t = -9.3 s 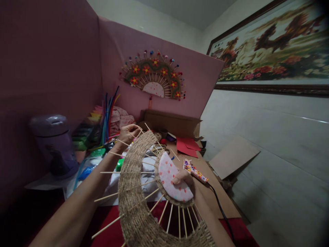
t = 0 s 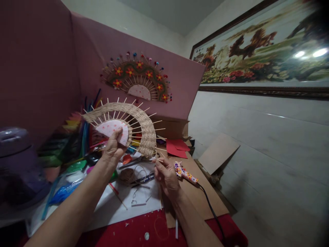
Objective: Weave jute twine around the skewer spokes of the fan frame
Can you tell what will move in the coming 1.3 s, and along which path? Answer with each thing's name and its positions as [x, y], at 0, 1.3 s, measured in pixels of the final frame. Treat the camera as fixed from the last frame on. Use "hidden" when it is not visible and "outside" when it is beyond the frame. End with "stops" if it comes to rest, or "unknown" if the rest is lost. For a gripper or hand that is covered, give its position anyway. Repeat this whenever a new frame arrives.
woven jute fan frame with skewer spokes: [122, 123] [129, 127]

